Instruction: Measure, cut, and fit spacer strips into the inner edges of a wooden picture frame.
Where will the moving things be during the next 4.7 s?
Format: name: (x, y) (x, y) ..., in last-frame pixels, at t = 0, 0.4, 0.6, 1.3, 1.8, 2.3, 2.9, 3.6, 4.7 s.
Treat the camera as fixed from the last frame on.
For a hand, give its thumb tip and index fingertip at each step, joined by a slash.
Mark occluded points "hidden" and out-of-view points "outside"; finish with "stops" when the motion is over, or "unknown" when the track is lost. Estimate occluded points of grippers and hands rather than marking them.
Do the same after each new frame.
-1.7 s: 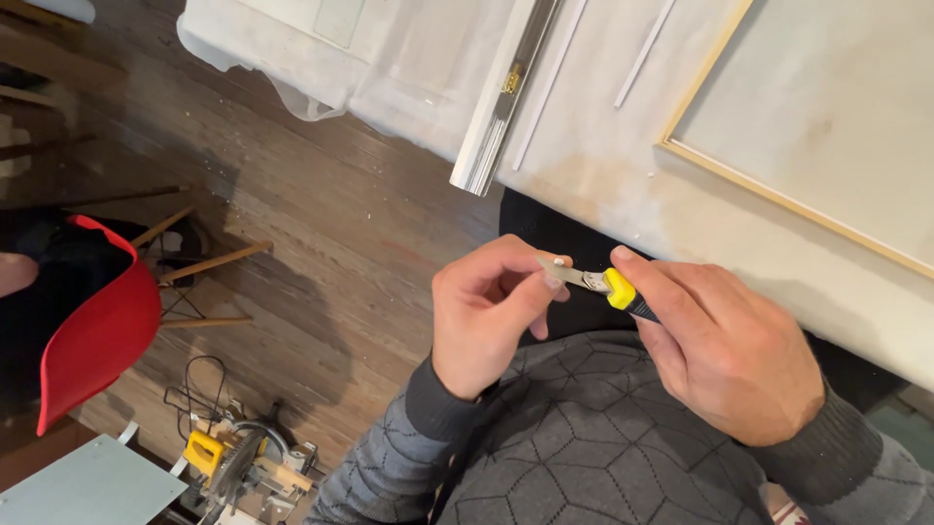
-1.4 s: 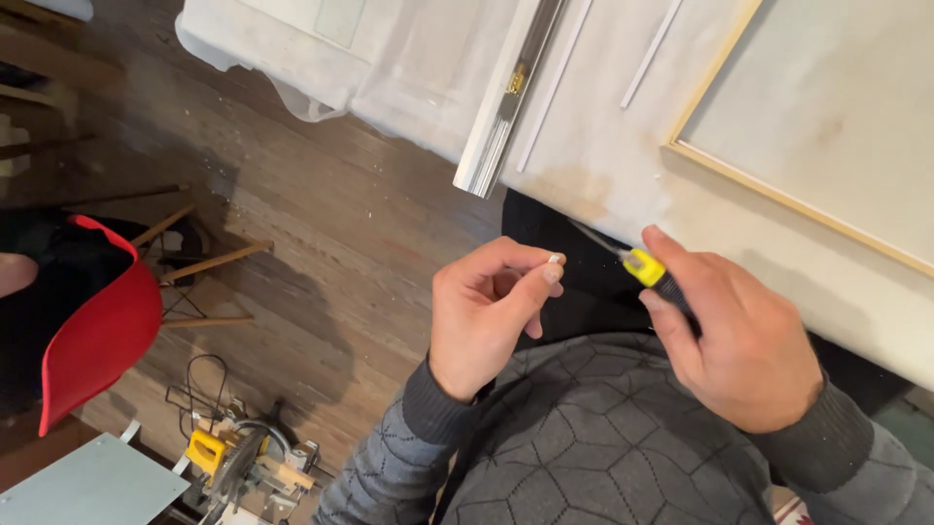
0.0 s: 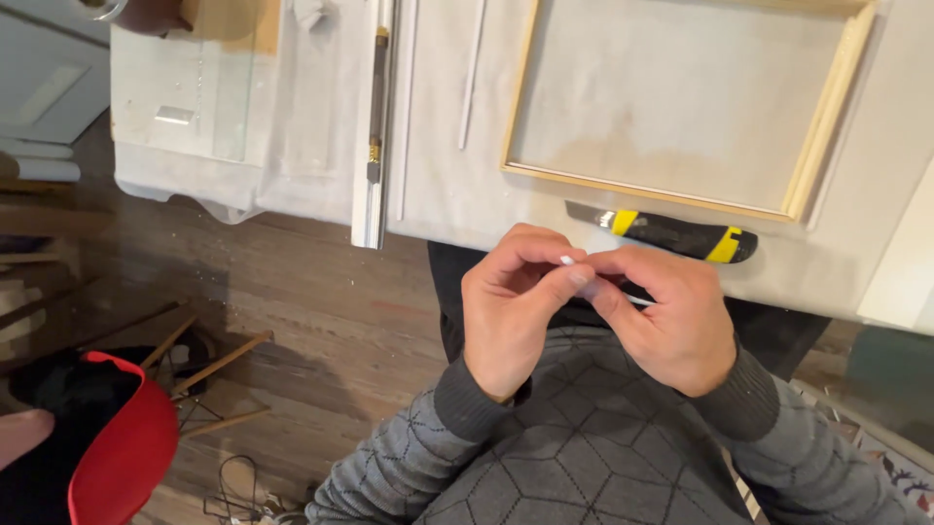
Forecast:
wooden picture frame: (679, 99) (679, 99) (679, 99) (679, 99) (679, 99) (679, 99) (679, 99) (679, 99) (659, 118)
black and yellow utility knife: (671, 235) (671, 235) (671, 235) (671, 235) (671, 235) (671, 235) (671, 235) (671, 235) outside
long white spacer strip: (595, 280) (583, 284) (580, 280) (706, 47) (681, 9) outside (694, 0) (692, 16) (694, 28)
left hand: (577, 273)/(571, 262) (548, 288)/(538, 273) (502, 274)/(485, 261) (508, 4)/outside outside outside outside (548, 4)/outside (595, 1)/outside
right hand: (583, 285)/(583, 264) (637, 296)/(626, 284) (677, 301)/(665, 290) (838, 88)/(851, 90) (821, 62)/(827, 55) (851, 28)/(863, 8) (857, 12)/(857, 10) (842, 173)/(861, 152) (925, 232)/outside

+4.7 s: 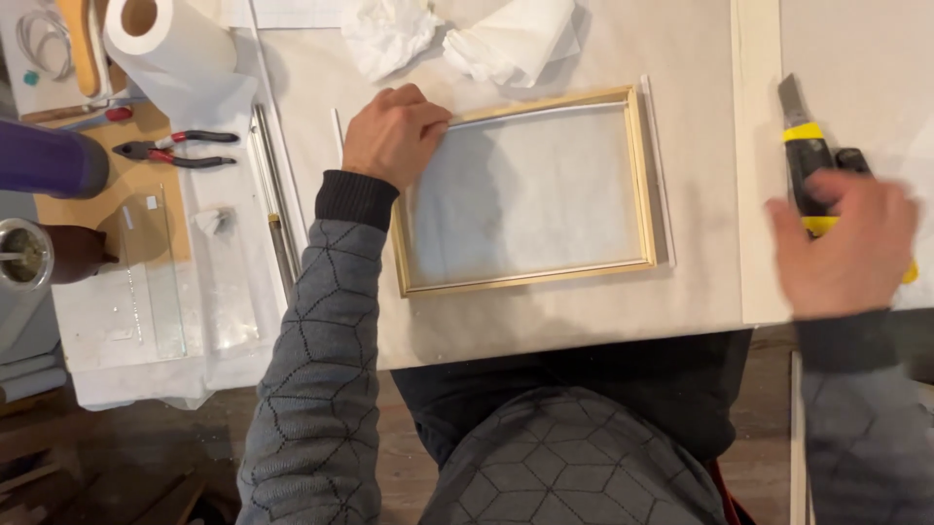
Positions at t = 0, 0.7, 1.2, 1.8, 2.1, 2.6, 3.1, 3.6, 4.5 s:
wooden picture frame: (522, 193) (509, 244) (514, 136) (528, 196) stops
white spacer strip: (658, 169) (658, 169) (658, 169) (658, 169) (658, 169) (678, 153) (666, 169) (666, 169) (592, 264)
left hand: (438, 118)/(443, 112) (421, 300)/(418, 276) (435, 209)/(428, 189) (461, 285)/(438, 254) (488, 326)/(450, 268) (485, 311)/(441, 263) (461, 315)/(435, 282) (465, 320)/(443, 280) (456, 318)/(444, 286)
right hand: (773, 215)/(819, 198) (589, 259)/(598, 221) (595, 127)/(600, 91) (649, 192)/(673, 154) (686, 195)/(689, 188) (704, 198)/(713, 185) (684, 192)/(696, 195) (732, 280)/(755, 264) (715, 270)/(718, 266)

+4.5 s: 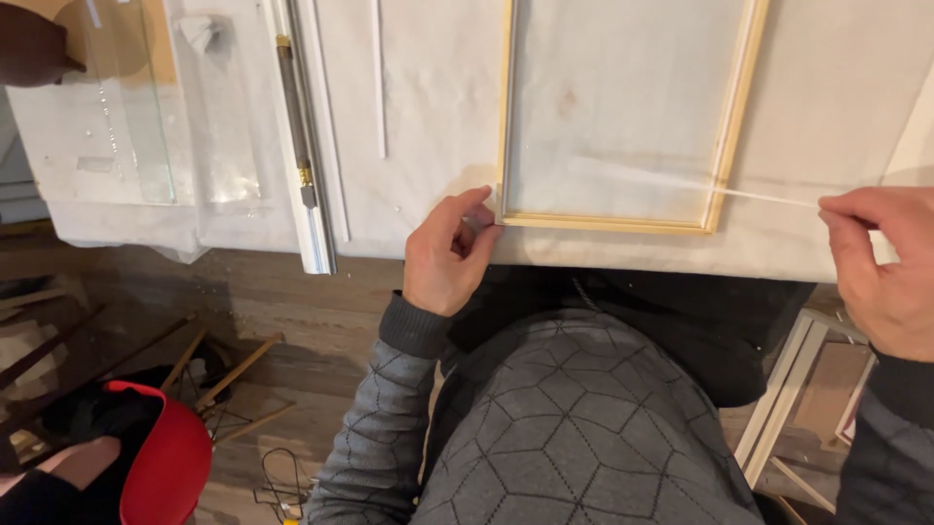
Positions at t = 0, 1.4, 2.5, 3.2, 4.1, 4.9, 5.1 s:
black and yellow utility knife: outside outside outside (722, 299) (716, 299) stops
white spacer strip: (708, 187) (654, 202) (652, 163) (667, 151) (673, 158) (681, 151) (677, 151)
left hand: (493, 231)/(485, 189) (510, 228)/(507, 215) (690, 234)/(695, 214) (698, 234)/(714, 201) stops
right hand: (831, 216)/(837, 210) (731, 232)/(739, 214) (905, 240)/(910, 223) (675, 328)/(707, 305) (670, 324)/(702, 304) (673, 325)/(705, 320) (675, 325)/(707, 322)

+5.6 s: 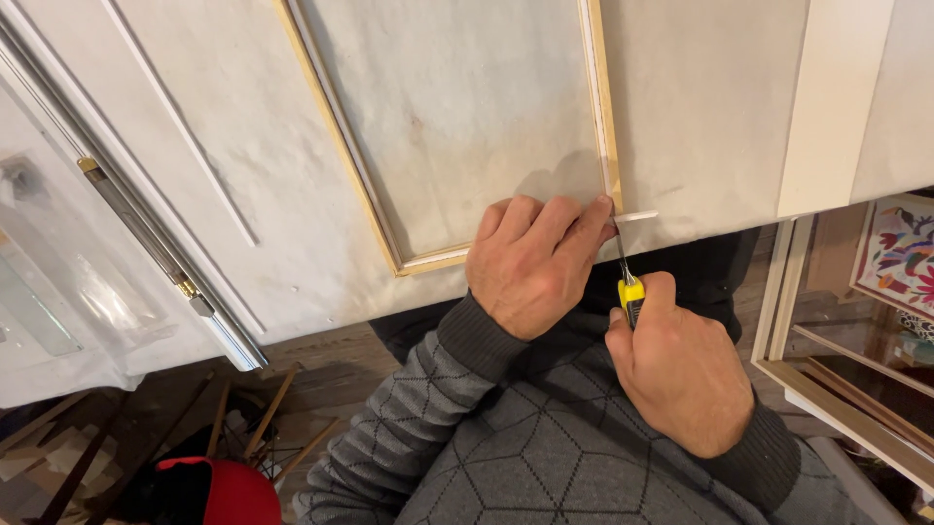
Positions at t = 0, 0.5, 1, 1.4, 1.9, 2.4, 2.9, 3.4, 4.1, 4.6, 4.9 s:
black and yellow utility knife: (632, 303) (679, 300) (763, 211) (743, 141) (730, 139) (730, 139) (730, 139) (712, 228) (543, 330) (535, 326) (545, 345)
white spacer strip: (457, 252) (458, 253) (459, 254) (452, 253) (445, 258) (442, 270) (398, 353) (537, 298) (514, 312) stops
small white strip offcut: hidden hidden hidden hidden (632, 217) (840, 146) (849, 144) (860, 142) stops
left hand: (606, 231)/(607, 194) (607, 231)/(603, 205) (599, 235)/(593, 219) (597, 237)/(593, 223) (594, 235)/(585, 221) (596, 250)/(586, 235) (579, 336)/(558, 319) (539, 317)/(545, 290) (520, 325)/(518, 307) (525, 327)/(523, 309) (527, 334)/(524, 302)
right hand: (614, 316)/(648, 305) (652, 308)/(684, 282) (728, 214)/(753, 193) (720, 175)/(774, 117) (657, 215)/(659, 203) (860, 180)/(871, 173) (677, 178)/(744, 102) (710, 209)/(717, 150) (556, 330)/(567, 325) (550, 327)/(575, 328) (557, 344)/(590, 341)

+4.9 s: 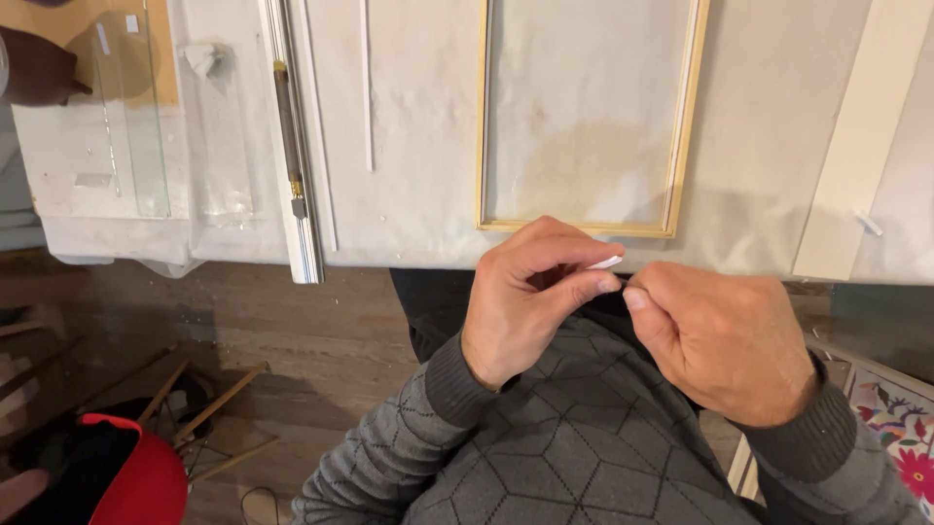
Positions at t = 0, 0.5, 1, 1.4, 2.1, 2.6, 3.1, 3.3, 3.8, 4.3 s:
black and yellow utility knife: (628, 284) (684, 298) (695, 305) (880, 448) outside (931, 208) (894, 191) stops
white spacer strip: (601, 264) (612, 263) (611, 285) (310, 174) (312, 208) (440, 272) (562, 247) (568, 241) (597, 219) (565, 228)
thin clear adhesive backing: hidden hidden hidden (776, 323) (837, 356) hidden hidden hidden hidden hidden
left hand: (609, 280)/(615, 251) (612, 276)/(613, 247) (613, 295)/(615, 274) (278, 159)/(289, 159) (238, 168)/(248, 180) (366, 190)/(354, 158) (455, 222)/(444, 211) (484, 224)/(472, 217) (448, 213)/(436, 207) (483, 244)/(474, 214)
right hand: (632, 294)/(655, 302) (627, 286)/(625, 264) (644, 294)/(643, 289) (852, 377)/(844, 379) outside (900, 142)/outside (726, 242)/(729, 208) (660, 264)/(661, 233) (702, 222)/(694, 214) (654, 229)/(645, 215)

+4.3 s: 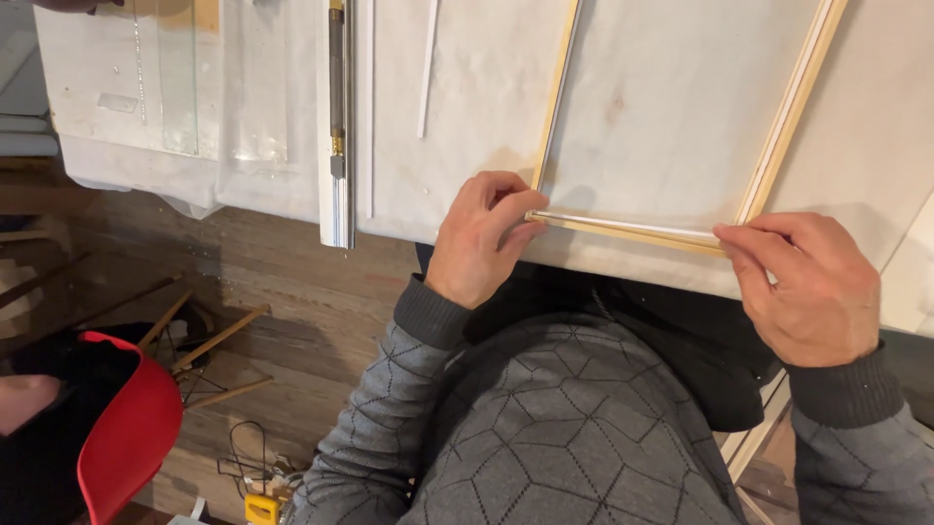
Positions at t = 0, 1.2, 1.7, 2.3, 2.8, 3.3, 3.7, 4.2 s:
wooden picture frame: (679, 117) (679, 117) (679, 117) (679, 117) (644, 116) (650, 140) (651, 137) (659, 90)
white spacer strip: (628, 226) (580, 224) (572, 223) (628, 230) (659, 265) outside outside outside
left hand: (539, 230)/(538, 198) (698, 266)/(733, 244) (708, 258)/(728, 240) (574, 65)/(572, 40) outside (579, 300)/(542, 245) (496, 240)/(472, 187) (525, 239)/(511, 201)
right hand: (731, 244)/(727, 227) (739, 268)/(741, 232) (740, 266)/(742, 229) (656, 327)/(638, 293) (655, 293)/(631, 280) (774, 55)/(808, 14) (714, 239)/(759, 197) (724, 184)/(764, 138)

